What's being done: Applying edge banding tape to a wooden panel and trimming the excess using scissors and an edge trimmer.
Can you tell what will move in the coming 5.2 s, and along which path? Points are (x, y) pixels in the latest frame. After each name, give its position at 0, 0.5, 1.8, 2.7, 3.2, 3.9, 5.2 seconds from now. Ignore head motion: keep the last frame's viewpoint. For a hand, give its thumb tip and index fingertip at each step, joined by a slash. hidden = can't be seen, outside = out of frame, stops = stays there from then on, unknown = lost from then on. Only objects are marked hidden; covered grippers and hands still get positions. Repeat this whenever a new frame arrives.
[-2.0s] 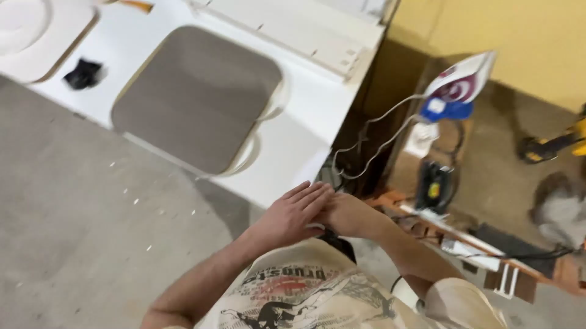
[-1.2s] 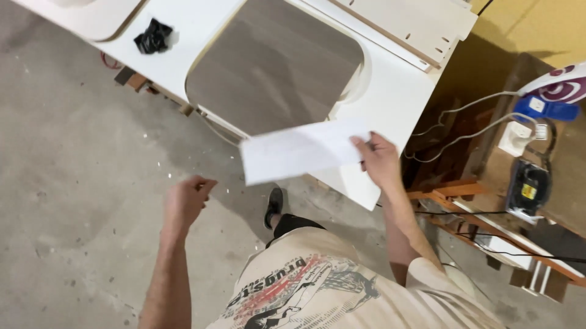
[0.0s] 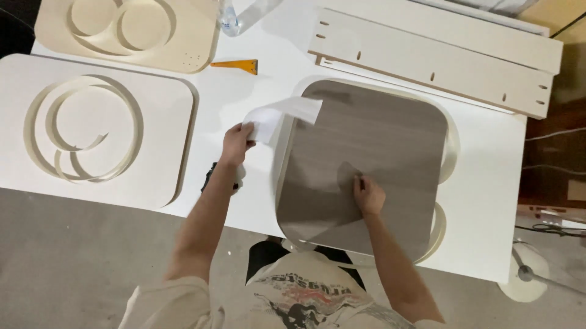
white paper sheet: (282, 114) (272, 61) (287, 42) stops
cream edge banding strip: (286, 155) (286, 155) (286, 155) (286, 155) (281, 159) (286, 149) (284, 167)
left hand: (251, 124)/(249, 124) (254, 85)/(254, 82) (342, 223)/(326, 227) (339, 220)/(331, 199) (277, 199)/(273, 191) (283, 210)/(274, 199) (283, 235)/(271, 224)
right hand: (357, 178)/(361, 183) (357, 182)/(362, 185) (352, 182)/(358, 184) (389, 225)/(359, 230) (400, 234)/(397, 232) (384, 254)/(388, 248) (397, 263)/(400, 258)

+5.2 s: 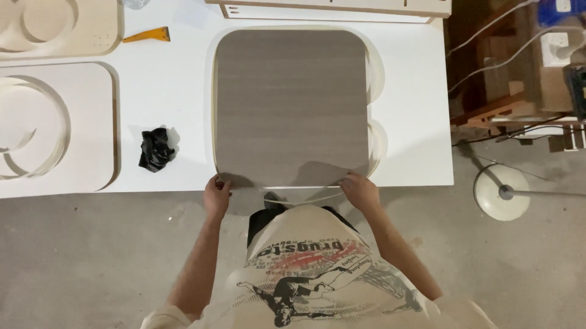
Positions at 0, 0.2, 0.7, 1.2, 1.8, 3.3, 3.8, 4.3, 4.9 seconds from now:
cream edge banding strip: (214, 119) (215, 123) (214, 138) (219, 158) (239, 195) (277, 90) (251, 158) (294, 99) (295, 97)
left hand: (228, 183)/(217, 177) (244, 189)/(227, 184) (289, 229)/(278, 226) (300, 217)/(294, 210) (260, 197)/(253, 192) (246, 67)/(243, 64) (236, 137)/(237, 133) (242, 145)/(241, 138) (245, 149)/(245, 141)
right hand: (341, 183)/(345, 179) (358, 179)/(359, 173) (392, 163)/(392, 160) (389, 163)/(389, 162) (433, 166)/(438, 172) outside (561, 258)/(560, 263) (301, 79)/(296, 72) (386, 88)/(379, 78)

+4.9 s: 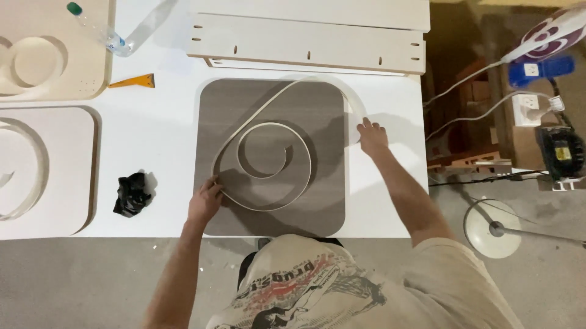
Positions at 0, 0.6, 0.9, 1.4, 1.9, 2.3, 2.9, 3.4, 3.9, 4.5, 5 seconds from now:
gray-brown rounded wooden panel: (271, 157) (271, 157) (271, 157) (265, 158) (264, 166) (262, 168) (352, 254) outside outside outside outside
cream edge banding strip: (273, 146) (276, 158) (264, 167) stops
left hand: (221, 196)/(222, 188) (224, 195)/(223, 187) (225, 195)/(221, 180) (200, 197)/(181, 196) (189, 182)/(182, 195) (188, 182)/(187, 190) (292, 207)/(278, 200) outside/(381, 316) outside outside outside
right hand: (365, 138)/(358, 128) (347, 194)/(344, 191) (294, 228)/(287, 220) (322, 212)/(344, 212) (337, 188)/(340, 200) (329, 209)/(332, 217) outside outside outside outside outside

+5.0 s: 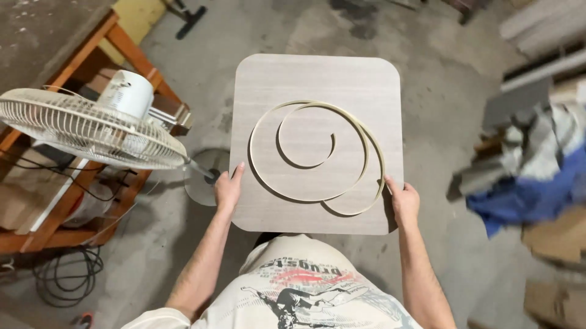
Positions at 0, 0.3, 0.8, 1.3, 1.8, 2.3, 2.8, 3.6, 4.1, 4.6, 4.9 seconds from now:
gray-brown rounded wooden panel: (317, 144) (301, 52) outside outside outside outside outside hidden hidden hidden hidden
left hand: (246, 163)/(230, 174) (239, 102)/(229, 122) (178, 37)/(177, 63) (80, 34)/(86, 56) (32, 39)/(35, 60) (37, 26)/(30, 44) (198, 53)/(204, 62) (312, 210)/(288, 202) outside outside outside
right hand: (382, 177)/(391, 187) (372, 73)/(384, 88) outside outside outside outside outside (331, 145)/(325, 180) (202, 273)/(205, 271) outside outside

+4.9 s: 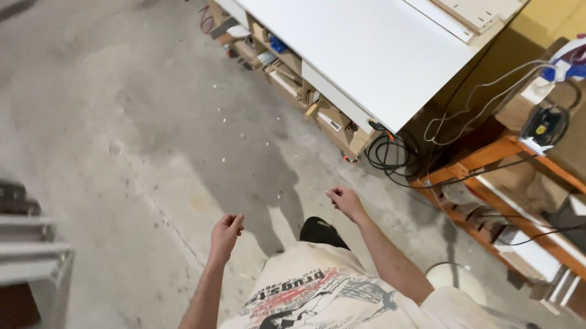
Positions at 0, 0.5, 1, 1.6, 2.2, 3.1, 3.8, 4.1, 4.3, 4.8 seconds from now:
left hand: (242, 217)/(243, 221) (230, 110)/(230, 116) (227, 21)/(228, 25) outside outside outside outside outside outside outside
right hand: (329, 193)/(328, 196) (304, 99)/(304, 104) (263, 41)/(264, 49) (255, 0)/(256, 10) outside outside outside outside outside outside

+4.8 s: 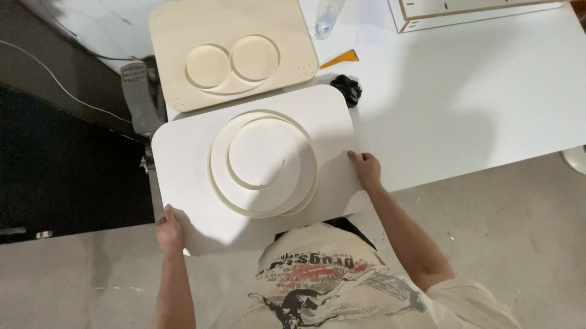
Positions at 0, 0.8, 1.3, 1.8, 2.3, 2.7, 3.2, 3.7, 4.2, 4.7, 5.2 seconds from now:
off-white rounded wooden panel: (260, 168) (431, 169) (472, 129) (485, 109) (494, 102) (496, 100) (507, 103) stops
cream edge banding strip: (263, 164) (263, 164) (263, 164) (263, 164) (263, 164) (263, 164) (497, 101) (496, 96) (504, 88) (435, 79) (415, 118)
left hand: (167, 206)/(169, 219) (349, 180)/(327, 193) (399, 148)/(378, 161) (414, 135)/(397, 150) (423, 128)/(402, 146) (414, 131)/(398, 148) (468, 124)/(458, 118) (432, 107)/(424, 106) (416, 83)/(408, 79) unknown
right hand: (349, 151)/(357, 158) (519, 175)/(510, 182) (556, 133)/(551, 141) (561, 102)/(558, 110) (558, 98)/(558, 108) (565, 95)/(568, 104) (539, 125)/(538, 131) (573, 98)/(565, 103) outside outside outside

